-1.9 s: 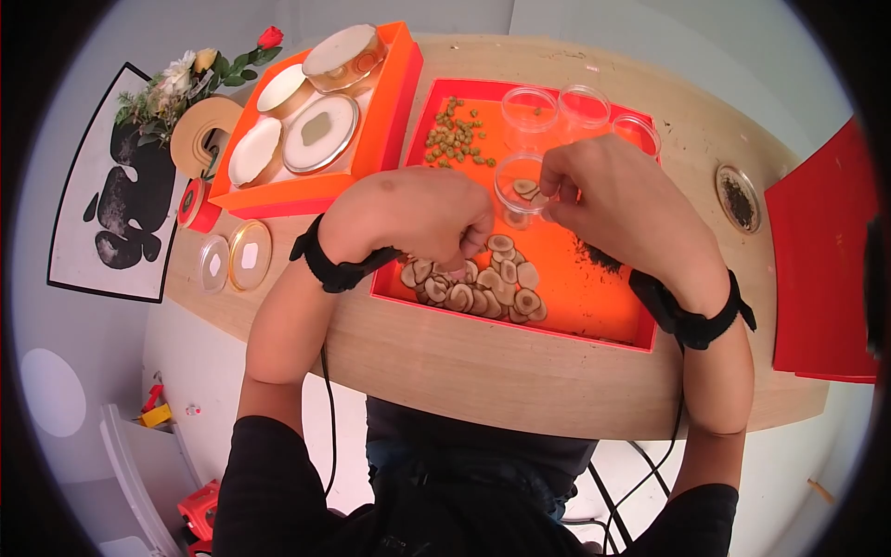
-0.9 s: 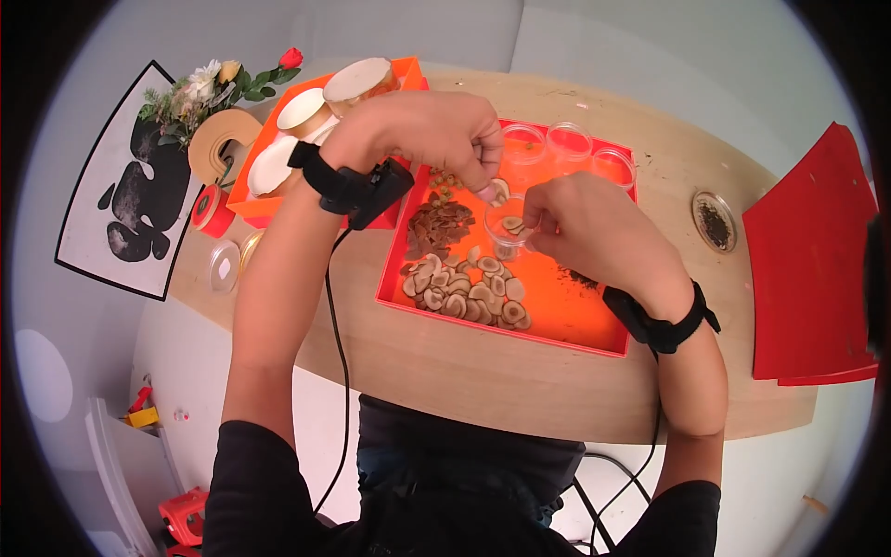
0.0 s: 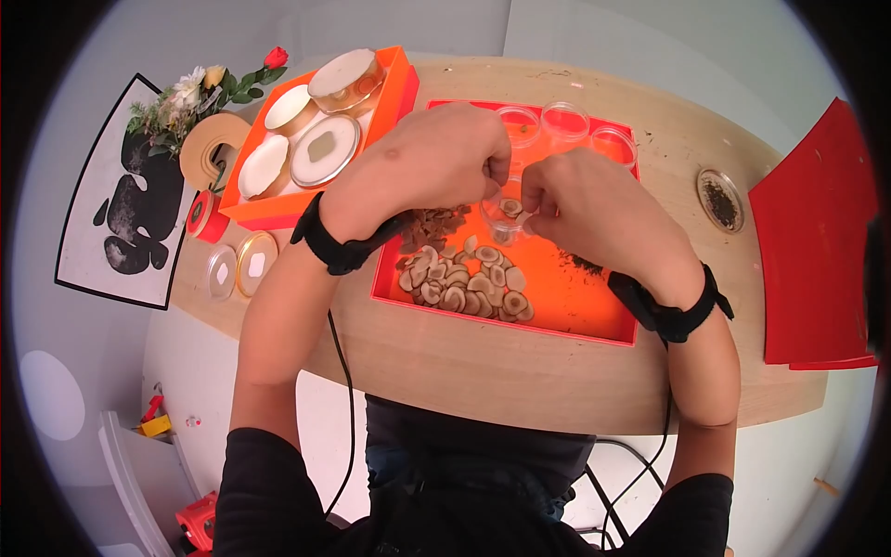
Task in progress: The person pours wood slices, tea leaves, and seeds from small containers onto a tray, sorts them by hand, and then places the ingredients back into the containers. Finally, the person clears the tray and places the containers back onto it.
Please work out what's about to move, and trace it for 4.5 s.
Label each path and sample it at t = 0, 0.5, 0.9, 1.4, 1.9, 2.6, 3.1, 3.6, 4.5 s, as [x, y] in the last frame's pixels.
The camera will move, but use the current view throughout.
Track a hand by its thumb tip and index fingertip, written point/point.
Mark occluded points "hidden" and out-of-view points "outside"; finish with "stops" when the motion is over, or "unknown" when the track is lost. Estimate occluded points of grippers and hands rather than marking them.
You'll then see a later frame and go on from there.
left hand: [483, 187]/[480, 177] [457, 245]/[452, 233] [466, 249]/[461, 229] [470, 248]/[462, 235] [468, 197]/[446, 198] [480, 264]/[464, 246] [482, 257]/[464, 247] [490, 204]/[474, 204] [464, 250]/[447, 237]

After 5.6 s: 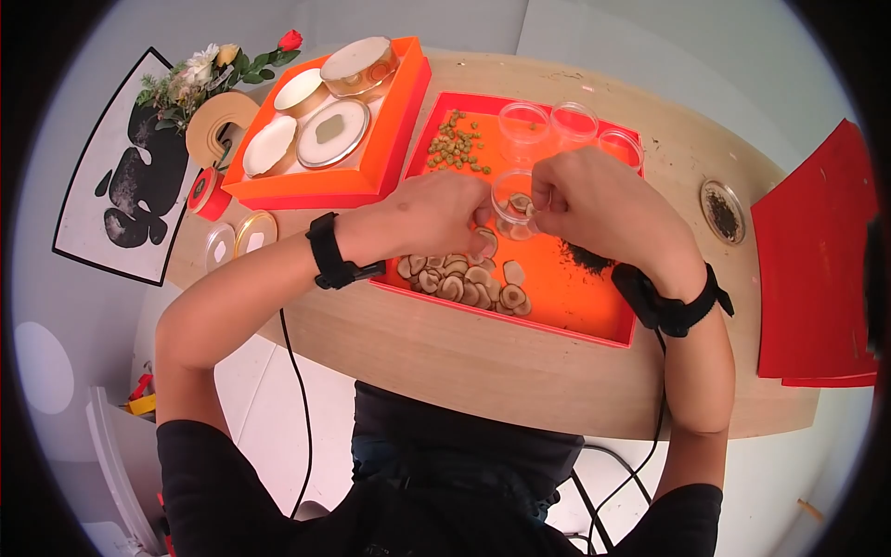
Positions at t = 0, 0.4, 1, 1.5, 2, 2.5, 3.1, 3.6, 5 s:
round wood slice: [486, 244] [480, 250] [510, 183] [510, 195] hidden hidden hidden hidden hidden
left hand: [483, 248]/[469, 220] [471, 253]/[452, 237] [504, 188]/[475, 178] [512, 193]/[489, 182] [510, 205]/[488, 194] [502, 194]/[483, 185] [449, 239]/[445, 219] [510, 176]/[481, 169] [505, 180]/[488, 178]
right hand: [548, 216]/[560, 205] [545, 211]/[558, 205] [538, 216]/[559, 208] [532, 225]/[554, 191] [530, 225]/[562, 199] [529, 228]/[546, 181] [536, 232]/[552, 190] stops

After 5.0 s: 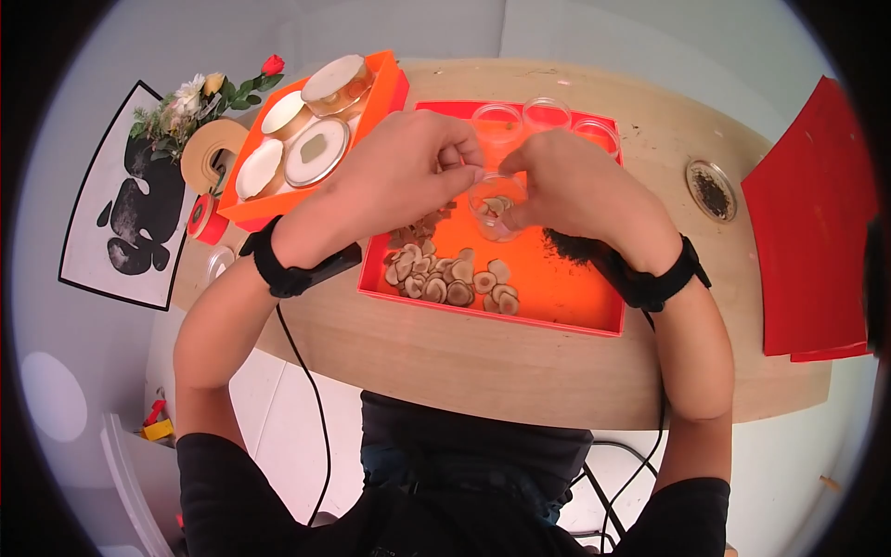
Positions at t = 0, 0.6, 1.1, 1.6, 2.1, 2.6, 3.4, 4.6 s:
round wood slice: hidden hidden [511, 304] [511, 304] [501, 297] [483, 259] [498, 193] hidden
left hand: [474, 180]/[458, 180] [478, 289]/[469, 268] [478, 231]/[457, 224] [483, 281]/[477, 264] [498, 305]/[488, 285] [479, 260]/[460, 248] [491, 184]/[474, 184] [472, 285]/[464, 268]

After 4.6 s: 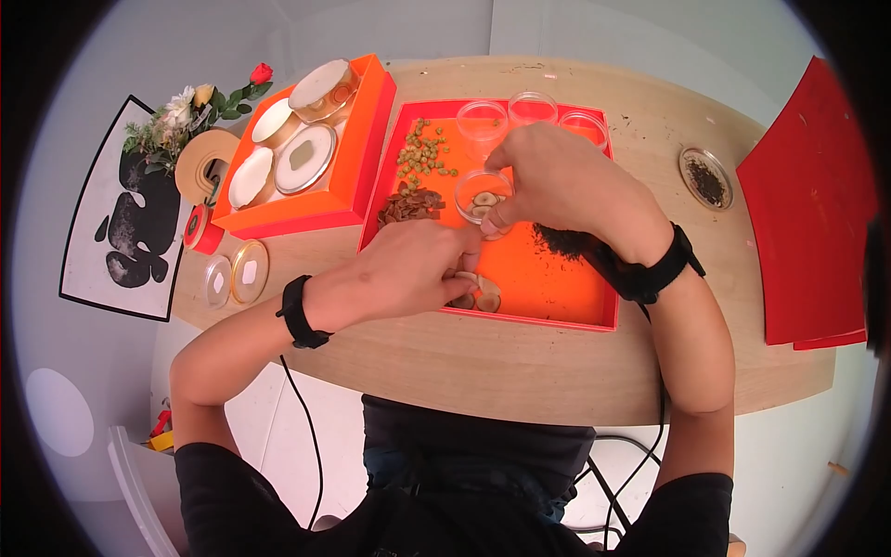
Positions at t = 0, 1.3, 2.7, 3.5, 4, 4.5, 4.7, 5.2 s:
round wood slice: [487, 299] [487, 299] [487, 299] [481, 290] [485, 201] hidden hidden hidden
left hand: [463, 284]/[454, 267] [477, 295]/[471, 280] [473, 187]/[463, 185] [473, 294]/[460, 280] [459, 178]/[446, 176] [453, 272]/[437, 237] [450, 274]/[430, 249] [448, 207]/[430, 206]
right hand: [500, 228]/[504, 173] [504, 226]/[506, 175] [503, 225]/[521, 188] [505, 226]/[505, 173] [502, 223]/[525, 185] [506, 226]/[509, 176] [504, 223]/[514, 178] [499, 225]/[519, 186]

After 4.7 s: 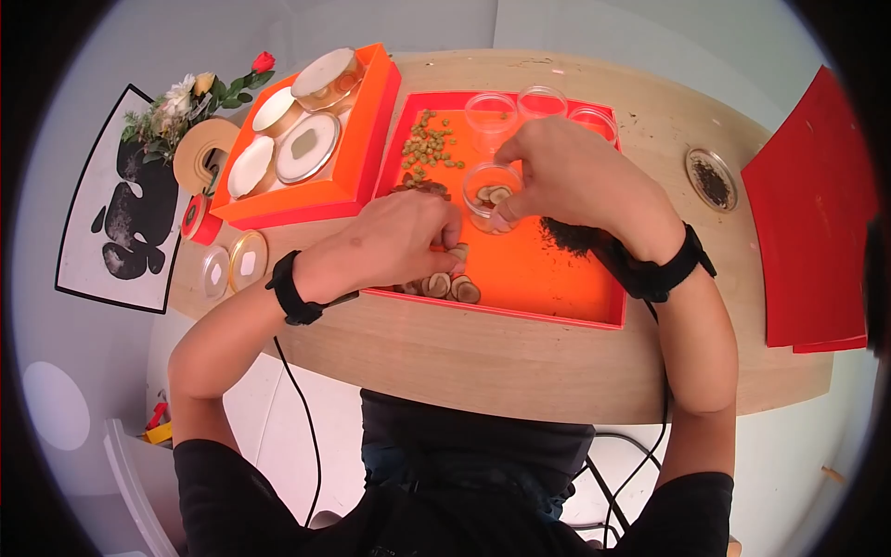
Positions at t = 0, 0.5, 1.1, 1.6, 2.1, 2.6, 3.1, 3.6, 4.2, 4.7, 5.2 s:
left hand: [455, 268]/[435, 242] [457, 199]/[437, 198] [458, 231]/[449, 213] [451, 229]/[436, 220] [456, 171]/[448, 170] [457, 261]/[446, 241] [450, 247]/[435, 239] [455, 194]/[447, 187] [445, 277]/[439, 259] [440, 260]/[433, 245] [430, 227]/[425, 218]
right hand: [513, 217]/[523, 172] [508, 220]/[528, 180] [511, 222]/[515, 169] [508, 218]/[510, 163] [509, 218]/[508, 163] [507, 216]/[510, 163] [510, 219]/[518, 169] [511, 220]/[517, 167] [510, 214]/[511, 167] [515, 211]/[509, 166] [513, 214]/[500, 168]

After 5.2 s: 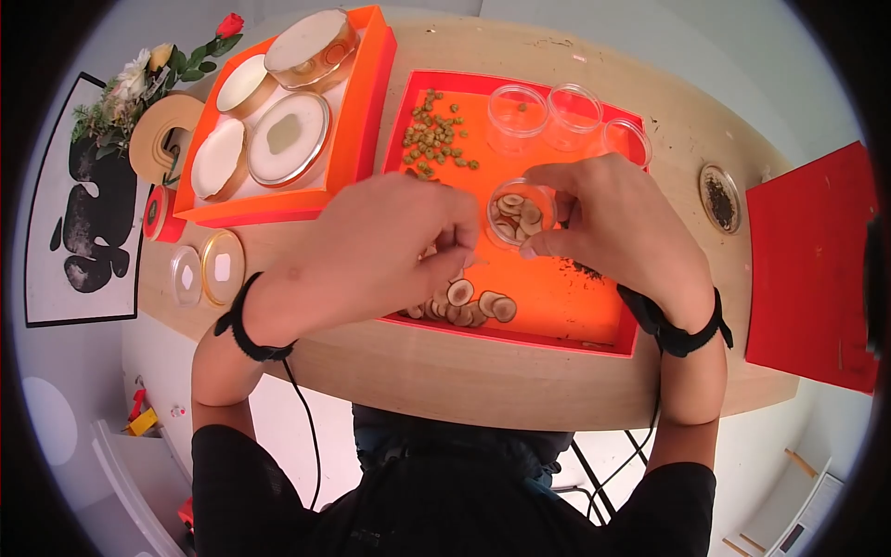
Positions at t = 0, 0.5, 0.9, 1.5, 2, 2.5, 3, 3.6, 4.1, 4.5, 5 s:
pair of wood slices: [498, 306] [498, 306] [498, 306] [498, 306] [498, 306] [506, 309] [502, 308] [515, 225] [522, 192] hidden hidden
left hand: [455, 259]/[448, 247] [471, 243]/[462, 234] [458, 314]/[462, 289] [460, 307]/[453, 290] [524, 200]/[513, 191] [507, 312]/[483, 285] [495, 314]/[472, 292] [501, 233]/[486, 217] [508, 195]/[496, 194] [484, 207]/[467, 201] [447, 278]/[447, 253]
right hand: [544, 244]/[533, 186] [540, 241]/[540, 187] [540, 242]/[535, 178] [539, 246]/[535, 181] [539, 246]/[548, 202] [540, 246]/[537, 181] [540, 248]/[537, 182] [536, 243]/[536, 179] [535, 252]/[540, 184] [536, 246]/[566, 214] [535, 248]/[553, 200]

